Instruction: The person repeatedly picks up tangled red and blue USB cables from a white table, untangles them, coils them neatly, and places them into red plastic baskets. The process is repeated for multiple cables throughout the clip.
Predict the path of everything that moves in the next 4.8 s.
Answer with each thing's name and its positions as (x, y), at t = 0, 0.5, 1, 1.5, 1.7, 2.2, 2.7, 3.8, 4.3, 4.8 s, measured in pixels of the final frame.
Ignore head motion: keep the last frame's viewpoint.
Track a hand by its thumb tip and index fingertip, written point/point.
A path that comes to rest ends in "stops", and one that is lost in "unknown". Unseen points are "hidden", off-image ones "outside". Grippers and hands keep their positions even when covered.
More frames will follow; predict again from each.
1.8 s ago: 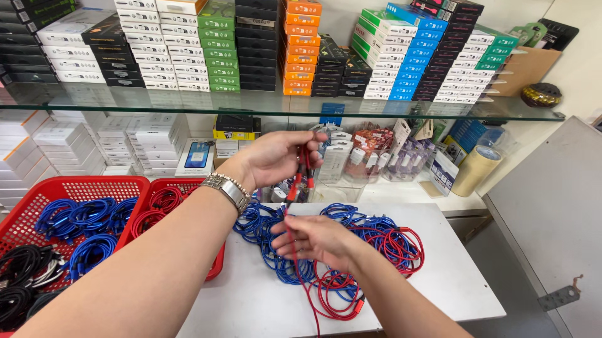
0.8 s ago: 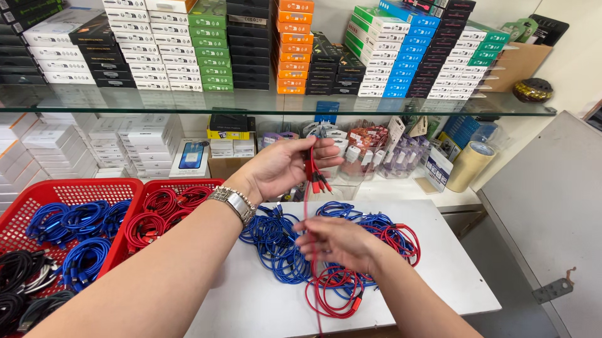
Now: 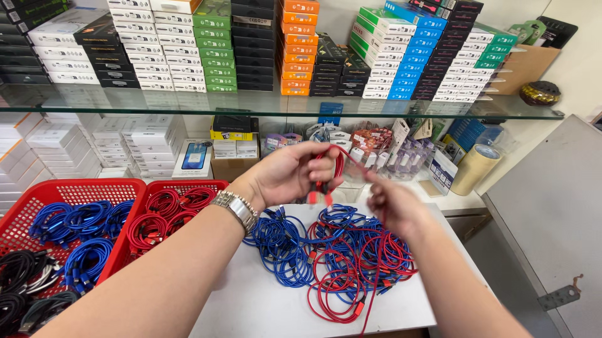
red braided USB cable: (332, 169) (309, 187) (347, 173) (314, 195) (335, 180) (324, 160) (335, 191) (324, 206) (351, 192) (323, 192)
left hand: (328, 143)/(333, 156) (318, 184)/(318, 196) (342, 140)/(355, 149) (328, 181)/(323, 198) (340, 155)/(335, 174) (338, 156)/(334, 164) (336, 170)/(331, 184) (341, 184)/(340, 202) (348, 194)/(346, 185) (323, 184)/(313, 178)
right hand: (369, 173)/(365, 177) (339, 194)/(328, 204) (362, 185)/(355, 190) (368, 184)/(364, 194) (393, 176)/(388, 182) (326, 207)/(314, 213) (373, 194)/(364, 197) (336, 197)/(337, 188) (359, 184)/(359, 188) (336, 188)/(333, 187)

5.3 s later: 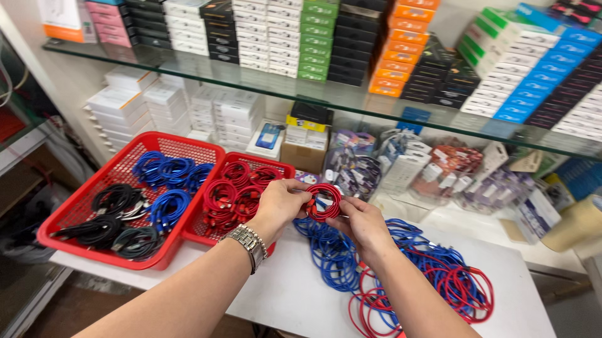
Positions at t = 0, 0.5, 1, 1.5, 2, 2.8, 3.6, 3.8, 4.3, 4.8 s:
red braided USB cable: (322, 202) (249, 167) (238, 163) (240, 170) stops
blue braided USB cable: hidden hidden hidden hidden hidden (426, 216) (407, 212) (418, 219) (488, 208) (426, 215)
left hand: (310, 196)/(311, 189) (235, 167)/(229, 162) (237, 176)/(230, 179) (296, 165)/(292, 162) (383, 209)/(381, 207) (401, 218)/(391, 199) (414, 213)/(411, 217) (414, 223)/(411, 227) (396, 226)/(387, 226) (428, 200)/(436, 213)
right hand: (343, 201)/(333, 199) (264, 165)/(262, 161) (250, 160)/(251, 156) (298, 165)/(296, 165) (390, 223)/(390, 218) (447, 218)/(445, 214) (440, 229)/(452, 195) (426, 224)/(430, 214) (525, 212)/(526, 207) (451, 218)/(449, 201)

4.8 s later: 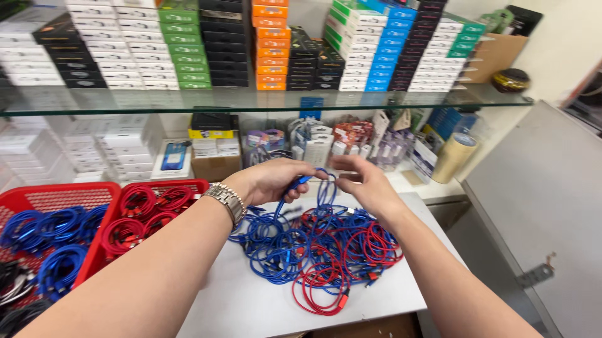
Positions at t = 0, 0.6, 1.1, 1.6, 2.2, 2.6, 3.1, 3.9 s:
blue braided USB cable: (315, 185) (305, 166) (293, 168) (293, 170) (300, 160) (283, 152) (292, 170) (310, 186)
left hand: (313, 171)/(323, 180) (230, 170)/(238, 174) (296, 144)/(302, 162) (223, 158)/(231, 161) (308, 176)/(305, 182) (251, 166)/(253, 175) (280, 149)/(280, 160) (302, 172)/(309, 177)
right hand: (335, 180)/(331, 167) (332, 152)/(329, 157) (316, 163)/(310, 161) (363, 168)/(358, 178) (326, 172)/(324, 184) (359, 184)/(353, 192) (309, 211)/(302, 216) (378, 206)/(378, 200)

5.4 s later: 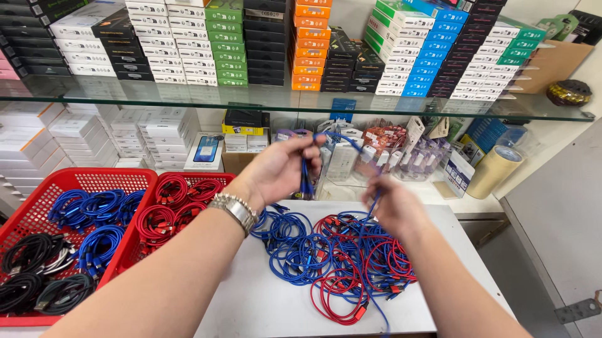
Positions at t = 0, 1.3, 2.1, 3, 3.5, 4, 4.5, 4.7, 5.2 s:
blue braided USB cable: (325, 150) (326, 184) (308, 190) (263, 170) (287, 183) (274, 194) (277, 171) (268, 191) (265, 187)
left hand: (307, 137)/(320, 143) (328, 179)/(338, 192) (319, 181)/(320, 202) (268, 131)/(275, 133) (280, 176)/(282, 190) (277, 187)/(280, 206) (279, 142)/(291, 147) (278, 169)/(279, 177) (262, 179)/(261, 185)
right hand: (375, 178)/(376, 179) (367, 154)/(362, 161) (345, 183)/(342, 196) (294, 220)/(272, 224) (331, 170)/(320, 183) (316, 163)/(307, 177) (282, 206)/(270, 219) (269, 219)/(256, 236) (297, 188)/(279, 204)

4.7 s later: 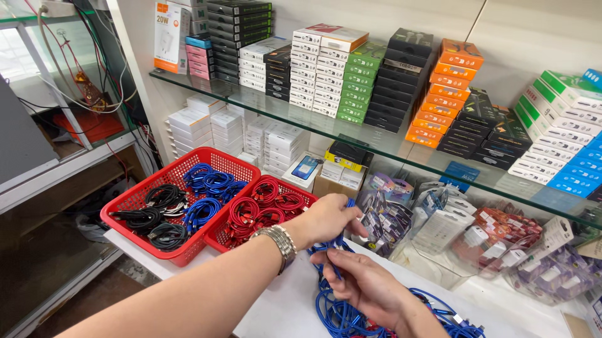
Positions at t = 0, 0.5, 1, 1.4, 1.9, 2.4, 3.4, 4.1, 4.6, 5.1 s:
blue braided USB cable: (342, 225) (341, 221) (365, 227) (341, 215) (339, 234) (356, 229) (349, 248) (369, 243) (366, 245) (360, 242)
left hand: (359, 210)/(357, 217) (341, 213)/(339, 217) (377, 203)/(376, 219) (354, 212)/(348, 217) (348, 232)/(337, 240) (361, 206)/(364, 221) (366, 226)/(358, 237) (359, 239)/(351, 236) (370, 228)/(371, 244) (360, 230)/(364, 236)
right hand: (333, 252)/(316, 262) (371, 235)/(347, 243) (389, 225)/(386, 233) (332, 250)/(315, 260) (350, 246)/(340, 257) (381, 239)/(375, 245) (367, 237)/(365, 255) (383, 237)/(382, 239) (383, 250)/(374, 247) (376, 245)/(369, 249)

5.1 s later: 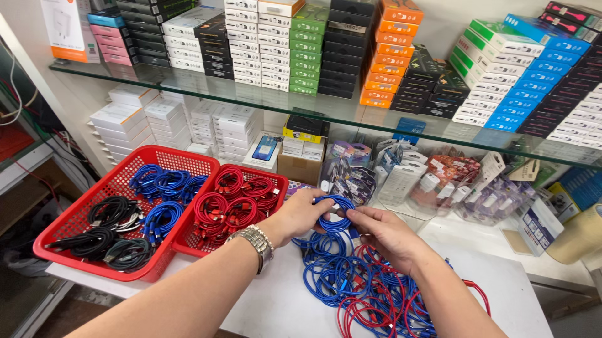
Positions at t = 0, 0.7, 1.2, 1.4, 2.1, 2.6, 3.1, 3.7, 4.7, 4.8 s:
blue braided USB cable: (334, 213) (213, 173) (189, 171) (190, 176) (193, 183) stops
tangled bunch of red and blue cables: (372, 291) (372, 291) (372, 291) (372, 291) (372, 291) (372, 291) (384, 291) (388, 275) (381, 277) (374, 276)
left hand: (333, 202)/(337, 207) (196, 173)/(189, 167) (174, 174)/(168, 167) (178, 182)/(175, 176) (223, 169)/(223, 166) (352, 227)/(352, 229) (381, 298)/(370, 250) (391, 241)/(387, 234) (328, 221)/(328, 220) (320, 231)/(304, 218)
right hand: (350, 213)/(344, 218) (219, 167)/(224, 159) (188, 159)/(191, 152) (189, 165)/(188, 156) (227, 178)/(229, 164) (367, 243)/(371, 233) (388, 322)/(404, 295) (413, 223)/(410, 225) (443, 259)/(457, 273) (439, 271)/(469, 280)

